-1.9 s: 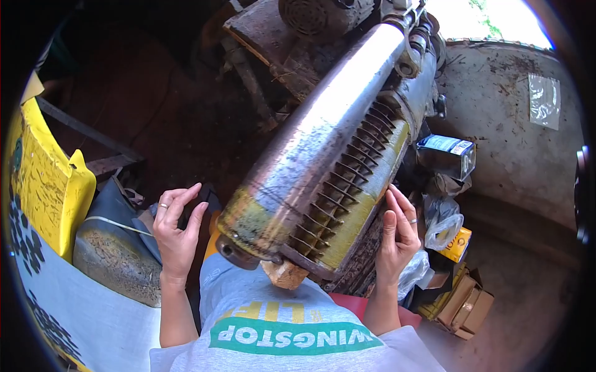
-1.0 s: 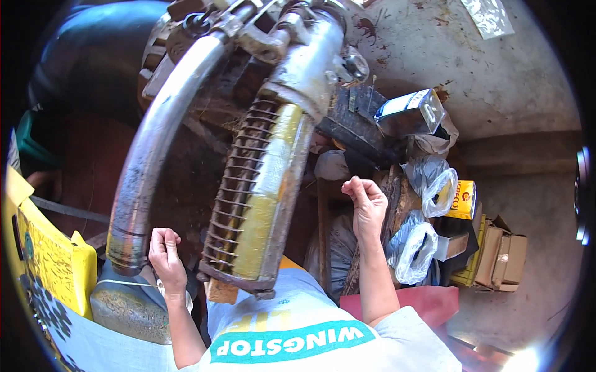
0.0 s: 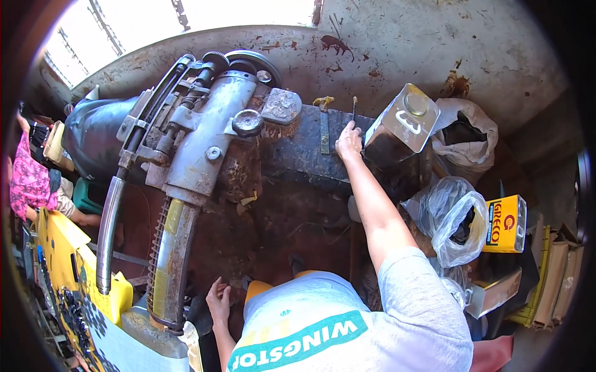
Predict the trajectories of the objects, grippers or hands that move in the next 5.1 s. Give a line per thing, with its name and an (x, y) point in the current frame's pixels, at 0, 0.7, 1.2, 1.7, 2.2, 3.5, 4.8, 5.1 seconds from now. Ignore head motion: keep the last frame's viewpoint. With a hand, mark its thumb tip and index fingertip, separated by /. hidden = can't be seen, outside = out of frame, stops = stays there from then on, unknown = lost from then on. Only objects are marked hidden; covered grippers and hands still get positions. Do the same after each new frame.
thin metal rod with T-handle: (354, 115) (344, 117) (349, 143) (339, 110) (330, 103) (331, 120) (329, 121) (345, 126)
left hand: (229, 288)/(220, 278) (260, 259)/(257, 248) (311, 181)/(311, 172) (323, 139)/(316, 131) (319, 140)/(312, 135) (322, 140)/(314, 138) (325, 139)/(316, 137) (318, 138)/(310, 136)
right hand: (345, 139)/(354, 123) (342, 135)/(348, 122) (348, 163)/(352, 151) (341, 128)/(343, 118) (331, 120)/(331, 111) (335, 136)/(333, 129) (328, 135)/(329, 132) (335, 136)/(336, 135)

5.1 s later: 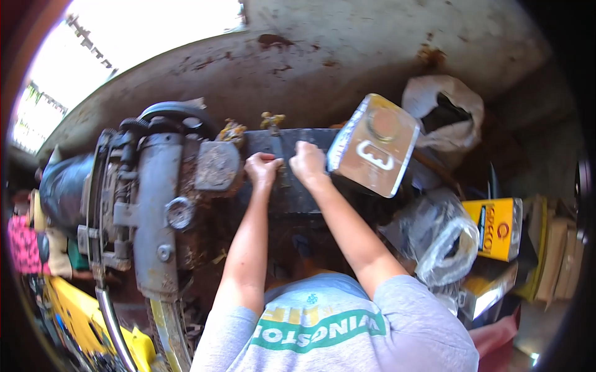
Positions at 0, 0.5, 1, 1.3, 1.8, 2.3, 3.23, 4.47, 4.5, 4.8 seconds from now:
thin metal rod with T-handle: (305, 147) (293, 143) (288, 140) (294, 146) (298, 157) (301, 159) (281, 126) (287, 149) stops
left hand: (281, 160)/(272, 160) (288, 157)/(280, 156) (290, 160)/(279, 157) (289, 159)/(279, 158) (288, 159)/(278, 158) (289, 159)/(278, 158) (273, 167)/(272, 164) (243, 135)/(212, 154) (241, 136)/(212, 155) (240, 138)/(220, 152)
right hand: (298, 156)/(299, 155) (299, 155)/(301, 147) (295, 158)/(293, 140) (302, 163)/(297, 148) (306, 168)/(303, 157) (304, 170)/(303, 160) (292, 147)/(291, 130) (297, 173)/(294, 159) stops

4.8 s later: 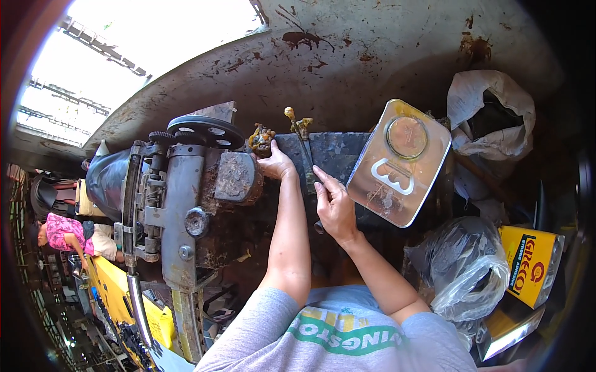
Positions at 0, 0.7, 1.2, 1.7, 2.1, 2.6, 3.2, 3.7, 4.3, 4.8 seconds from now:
thin metal rod with T-handle: (308, 158) (307, 175) (305, 185) (309, 196) (311, 204) (313, 208) (323, 202) (266, 206) (201, 303) (205, 330)
lumpy yellow-brown clump of dried glue: (261, 139) (286, 167) (285, 170) (288, 166) (288, 168) (288, 165) (284, 171) (289, 174) stops
left hand: (273, 140)/(253, 153) (296, 177)/(274, 170) (292, 176)/(277, 172) (292, 170)/(278, 173) (293, 165)/(280, 172) (291, 164)/(279, 172) (284, 181)/(279, 176) (294, 220)/(297, 216) (265, 314)/(261, 306) (237, 368)/(226, 370)
right hand: (319, 185)/(317, 169) (321, 197)/(315, 182) (314, 205)/(311, 191) (317, 212)/(313, 199) (318, 219)/(315, 205) (321, 228)/(318, 215) (332, 218)/(327, 200) (269, 211)/(263, 179) (236, 318)/(218, 311) (233, 349)/(231, 352)

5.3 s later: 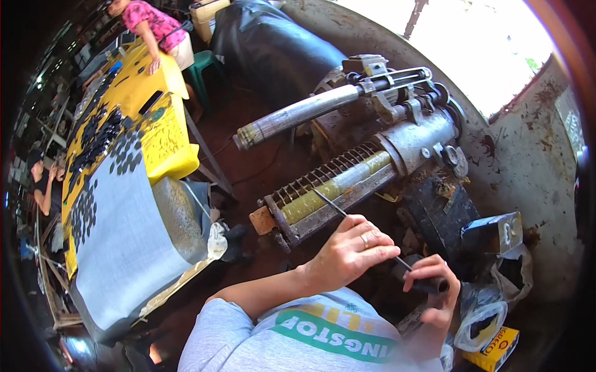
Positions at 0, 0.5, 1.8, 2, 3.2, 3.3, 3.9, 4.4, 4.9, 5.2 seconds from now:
thin metal rod with T-handle: (359, 228) (334, 238) (338, 234) (338, 234) (343, 233) (344, 230) (350, 236) (342, 228) (352, 231) (355, 223)
left hand: (383, 261)/(394, 251) (364, 265)/(377, 255) (374, 265)/(369, 253) (374, 266)/(368, 252) (380, 261)/(367, 252) (383, 263)/(372, 251) (383, 264)/(377, 255) (381, 254)/(368, 249) (386, 267)/(381, 254) (398, 247)/(375, 244)
right hand: (426, 315)/(416, 278) (380, 284)/(377, 275) (407, 282)/(395, 279) (394, 279)/(396, 263) (390, 283)/(390, 268) (394, 281)/(402, 257) (432, 290)/(439, 238) (391, 276)/(390, 255) (426, 261)/(403, 284) (435, 275)/(437, 263)

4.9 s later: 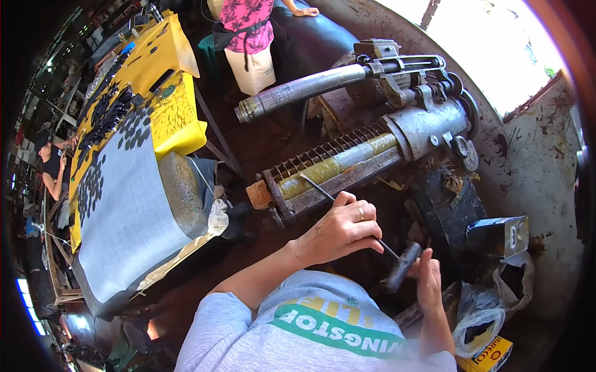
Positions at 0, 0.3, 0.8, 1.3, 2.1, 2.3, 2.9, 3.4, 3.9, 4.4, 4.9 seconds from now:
thin metal rod with T-handle: (349, 213) (352, 205) (357, 209) (360, 204) (369, 203) (370, 198) (368, 202) (363, 199) (364, 204) (362, 211) (361, 210)
left hand: (382, 253)/(377, 239) (395, 234)/(371, 228) (385, 245)/(383, 225) (400, 223)/(382, 219) (396, 237)/(393, 223) (404, 226)/(392, 214) (407, 222)/(385, 225) (410, 224)/(381, 225) (408, 220)/(380, 226) (414, 232)/(384, 241) (401, 220)/(378, 227)
right hand: (425, 252)/(400, 274) (433, 268)/(436, 254) (420, 248)/(423, 223) (408, 280)/(408, 264) (433, 252)/(411, 261) (441, 267)/(445, 259) (397, 261)/(403, 253) (391, 253)/(388, 253) (398, 249)/(394, 247) (392, 266)/(388, 265) (386, 253)/(384, 252)

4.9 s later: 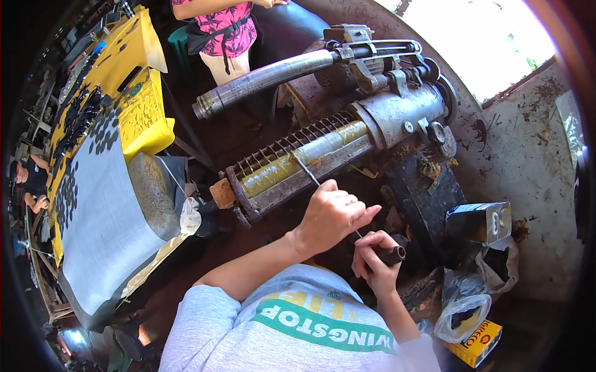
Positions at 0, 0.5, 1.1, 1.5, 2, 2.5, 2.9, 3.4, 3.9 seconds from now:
left hand: (376, 211)/(352, 220) (386, 215)/(357, 226) (385, 218)/(356, 225) (380, 211)/(353, 219) (375, 212)/(353, 220) (379, 218)/(351, 220) (380, 228)/(363, 219) (369, 237)/(364, 227) (368, 237)/(362, 228)
right hand: (362, 247)/(360, 246) (369, 253)/(368, 253) (383, 249)/(381, 240) (375, 243)/(371, 234) (359, 250)/(355, 242) (404, 292)/(400, 221) (388, 279)/(383, 232) (404, 267)/(419, 215) (373, 264)/(390, 235)

